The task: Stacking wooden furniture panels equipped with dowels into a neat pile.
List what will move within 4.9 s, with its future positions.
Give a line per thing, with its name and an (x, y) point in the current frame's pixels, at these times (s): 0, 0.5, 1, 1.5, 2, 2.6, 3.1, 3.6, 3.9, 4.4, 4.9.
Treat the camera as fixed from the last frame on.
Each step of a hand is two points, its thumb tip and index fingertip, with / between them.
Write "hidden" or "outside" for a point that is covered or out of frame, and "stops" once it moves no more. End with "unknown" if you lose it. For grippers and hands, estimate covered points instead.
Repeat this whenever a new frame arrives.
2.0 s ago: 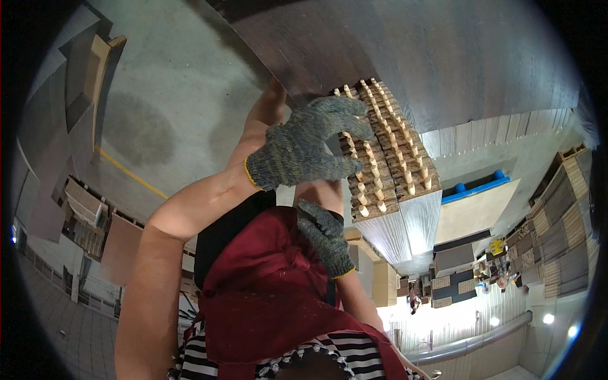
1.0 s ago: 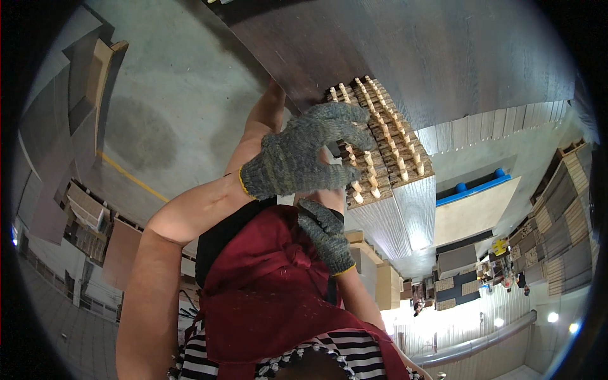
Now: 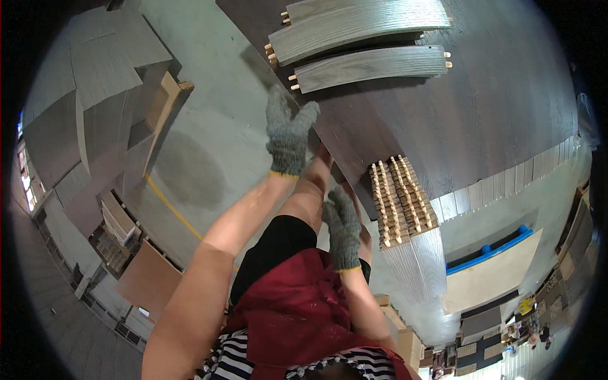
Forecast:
bundle of grey wood-grain panels with dowels: (371, 66) (372, 67) (372, 74) (367, 95) (395, 194) (407, 302) (409, 305) (404, 287) (406, 288) (407, 279) (405, 276)
left hand: (312, 106)/(290, 91) (305, 84)/(289, 70) (304, 98)/(295, 82) (302, 129)/(297, 108) (222, 208)/(219, 152) (374, 267)/(380, 238) (370, 262)/(381, 230) (356, 257)/(369, 216) (360, 256)/(369, 215) (371, 259)/(408, 232) (373, 260)/(409, 227)
right hand: (328, 209)/(335, 193) (335, 103)/(342, 96) (350, 85)/(353, 80) (341, 106)/(344, 100) (354, 204)/(386, 181) (395, 305)/(390, 299) (394, 304)/(387, 298) (402, 298)/(389, 287) (397, 308)/(386, 297) (390, 288)/(421, 268) (394, 287)/(423, 270)

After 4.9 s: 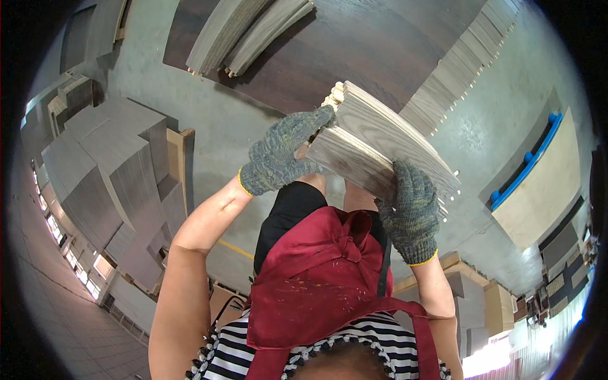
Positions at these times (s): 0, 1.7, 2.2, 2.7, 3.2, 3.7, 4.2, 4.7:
bundle of grey wood-grain panels with dowels: (361, 168) (378, 177) stops
bundle of grey wood-grain panels with dowels: (268, 34) (268, 34) (273, 35) (275, 43) (275, 43) (272, 43) stops
left hand: (323, 168)/(328, 116) (250, 92)/(255, 88) (255, 71)/(247, 69) (256, 81)/(254, 78) (255, 81)/(245, 77) (252, 79)/(240, 74) (249, 80)/(237, 74) (242, 84)/(233, 70)
right hand: (384, 199)/(398, 163) (401, 188)/(417, 132) outside (317, 13)/outside (320, 16)/outside (316, 17)/outside (318, 17)/outside (331, 21)/outside

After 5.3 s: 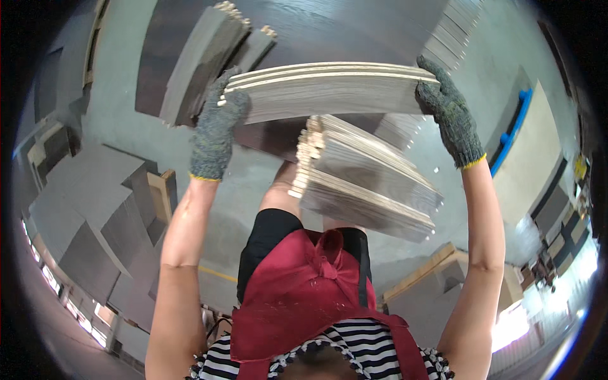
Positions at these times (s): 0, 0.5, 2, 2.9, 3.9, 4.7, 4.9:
bundle of grey wood-grain panels with dowels: (331, 92) (398, 178) (366, 195) (365, 193) (374, 194) (371, 203) (371, 203)
left hand: (246, 99)/(240, 77) (331, 147)/(331, 118) (376, 222)/(378, 205) (367, 202)/(368, 188) (300, 157)/(294, 127) (306, 140)/(305, 119) (391, 172)/(384, 125)
right hand: (421, 86)/(419, 65) (459, 202)/(457, 186) (384, 184)/(378, 148) (378, 171)/(379, 137) (436, 205)/(430, 190) (455, 214)/(443, 193) (435, 234)/(422, 213)

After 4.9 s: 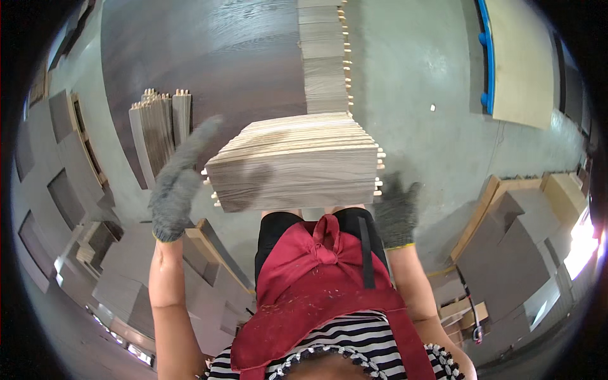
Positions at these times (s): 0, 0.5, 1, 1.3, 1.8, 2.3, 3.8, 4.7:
single grey wood-grain panel with dowels: (181, 121) (181, 121) (181, 121) (181, 121) (181, 121) (190, 128) (216, 100) (276, 97)
left hand: (208, 167)/(215, 129) (345, 173)/(362, 135) (345, 163)/(353, 116) (252, 116)/(258, 88) (187, 198)/(194, 192) (200, 162)/(199, 162) (199, 135)/(190, 135) (232, 108)/(232, 108)
right hand: (415, 180)/(393, 163) (385, 167)/(356, 144) (388, 170)/(353, 155) (394, 179)/(380, 171) (384, 73)/(379, 57) (183, 97)/(190, 80) (244, 70)/(247, 59) (329, 84)/(336, 82)

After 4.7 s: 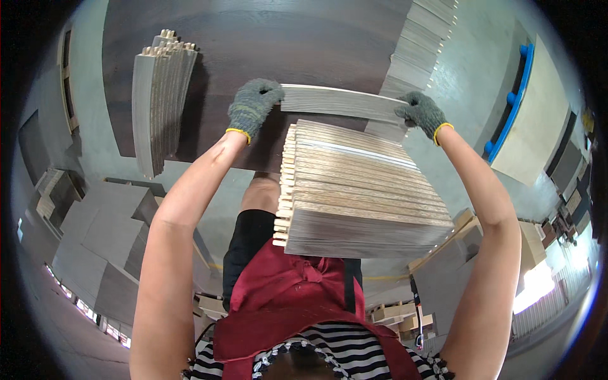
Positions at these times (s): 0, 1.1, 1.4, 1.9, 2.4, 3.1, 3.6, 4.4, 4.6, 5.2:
single grey wood-grain panel with dowels: (342, 102) (352, 121) (352, 120) (352, 123) (353, 122) (352, 122) (346, 120) (353, 119) (347, 117) (359, 113)
left hand: (279, 92)/(275, 90) (290, 103)/(292, 96) (290, 110)/(291, 100) (288, 110)/(288, 98) (282, 118)/(290, 108) (283, 114)/(287, 102) (272, 116)/(272, 109) (277, 159)/(288, 158) (287, 160)/(301, 155) (288, 160)/(306, 146)
right hand: (396, 109)/(400, 107) (403, 131)/(401, 128) (403, 128)/(402, 127) (401, 126)/(404, 134) (404, 133)/(401, 131) (404, 126)/(404, 137) (394, 124)/(389, 116) (392, 126)/(389, 114) (365, 116)/(359, 101) (402, 122)/(399, 115)

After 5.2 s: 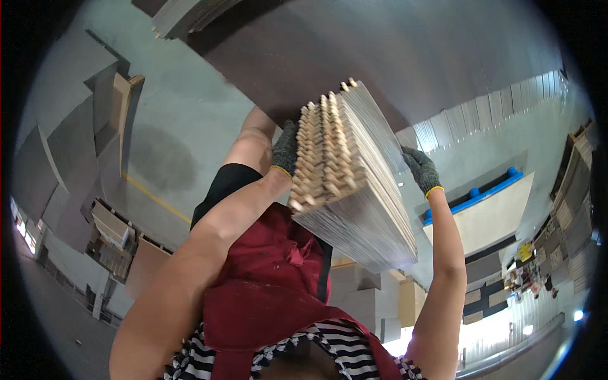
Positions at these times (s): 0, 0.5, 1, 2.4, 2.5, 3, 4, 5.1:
single grey wood-grain panel with dowels: (377, 123) (376, 123) (385, 129) (370, 119) (372, 120) (378, 123) (381, 124) (369, 107)
left hand: (297, 118)/(323, 118) (311, 108)/(341, 114) (311, 109)/(339, 114) (310, 120)/(320, 112) (312, 121)/(320, 113) (302, 86)/(311, 77) (329, 93)/(336, 83) (173, 21)/(183, 15)
right hand: (405, 156)/(404, 148) (397, 159)/(399, 152) (389, 124)/(391, 108) (367, 102)/(369, 86) (367, 104)/(370, 88) (398, 118)/(399, 111) (397, 151)/(399, 145) outside

